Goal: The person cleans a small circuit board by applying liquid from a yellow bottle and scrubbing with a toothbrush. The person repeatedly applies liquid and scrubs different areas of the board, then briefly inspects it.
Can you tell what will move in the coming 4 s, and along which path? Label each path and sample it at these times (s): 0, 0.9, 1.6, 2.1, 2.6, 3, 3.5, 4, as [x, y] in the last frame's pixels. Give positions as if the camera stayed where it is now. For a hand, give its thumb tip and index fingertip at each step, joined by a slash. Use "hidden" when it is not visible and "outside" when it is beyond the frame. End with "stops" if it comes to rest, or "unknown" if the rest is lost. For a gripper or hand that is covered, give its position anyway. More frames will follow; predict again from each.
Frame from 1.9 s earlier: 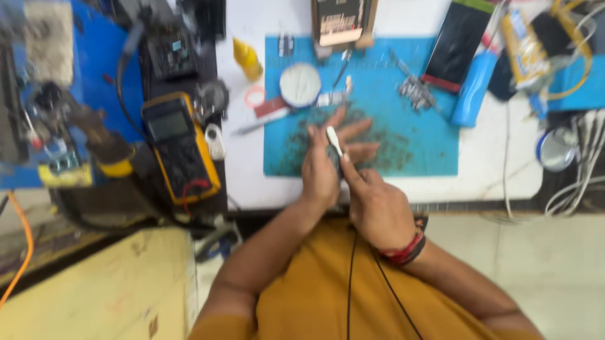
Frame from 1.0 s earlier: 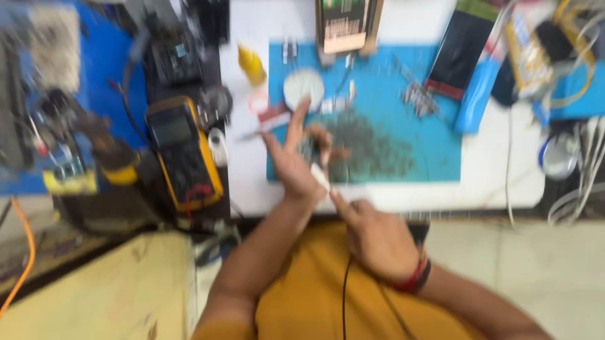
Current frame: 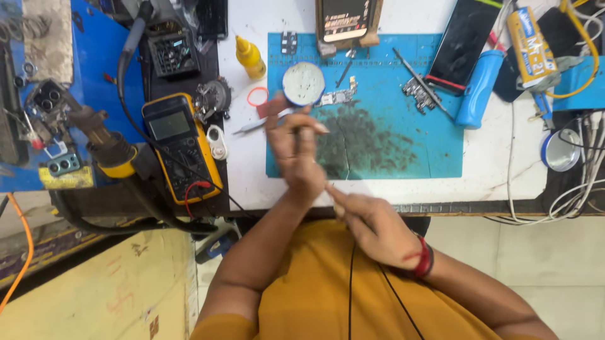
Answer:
white toothbrush: hidden [345, 63] [340, 162] [334, 162] [342, 154] [330, 179] [335, 164] [364, 189]
small green circuit board: [297, 142] [310, 149] [312, 149] [325, 145] [331, 157] [315, 146] [311, 148] [307, 150]
left hand: [307, 130]/[282, 100] [320, 138]/[313, 117] [276, 126]/[311, 108] [277, 131]/[332, 100] [278, 133]/[321, 94] [304, 129]/[286, 97] [318, 130]/[306, 92] [271, 122]/[306, 92]
right hand: [354, 215]/[333, 186] [346, 76]/[354, 67] [357, 174]/[345, 154] [356, 193]/[338, 170] [359, 187]/[346, 159] [351, 210]/[328, 176] [360, 210]/[338, 180] [380, 207]/[360, 182]

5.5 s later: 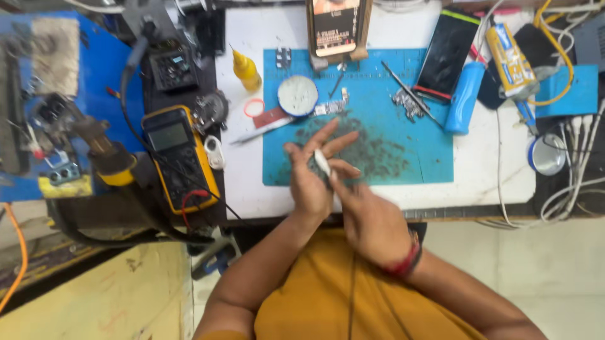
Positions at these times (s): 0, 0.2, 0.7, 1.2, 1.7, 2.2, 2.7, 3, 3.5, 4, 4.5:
white toothbrush: [330, 176] [328, 195] [324, 190] [340, 72] [333, 76] [363, 128] [342, 171] [344, 175] [337, 168] [386, 175] [363, 145]
small green circuit board: [319, 169] [309, 161] [305, 154] [317, 176] [333, 182] [320, 173] [319, 152] [323, 157] [330, 148] [335, 143] [340, 138]
left hand: [278, 137]/[333, 113] [272, 140]/[325, 111] [258, 138]/[310, 107] [290, 155]/[319, 148] [325, 157]/[329, 155] [311, 152]/[314, 151] [304, 134]/[322, 115] [305, 131]/[333, 116] [306, 124]/[332, 105] [368, 151]/[365, 105] [342, 153]/[334, 118]
right hand: [352, 208]/[336, 173] [352, 219]/[328, 185] [348, 220]/[325, 187] [344, 89]/[350, 76] [334, 88]/[339, 77] [373, 142]/[370, 119] [362, 194]/[345, 168] [362, 191]/[345, 161] [359, 201]/[339, 170] [394, 188]/[393, 175] [377, 165]/[368, 151]

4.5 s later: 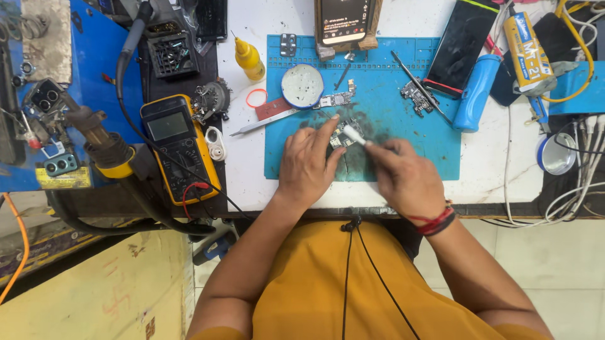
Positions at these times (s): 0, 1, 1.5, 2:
white toothbrush: [366, 144] [380, 141] [378, 141] [368, 147]
right hand: [379, 165]/[370, 150] [394, 153]/[376, 144] stops

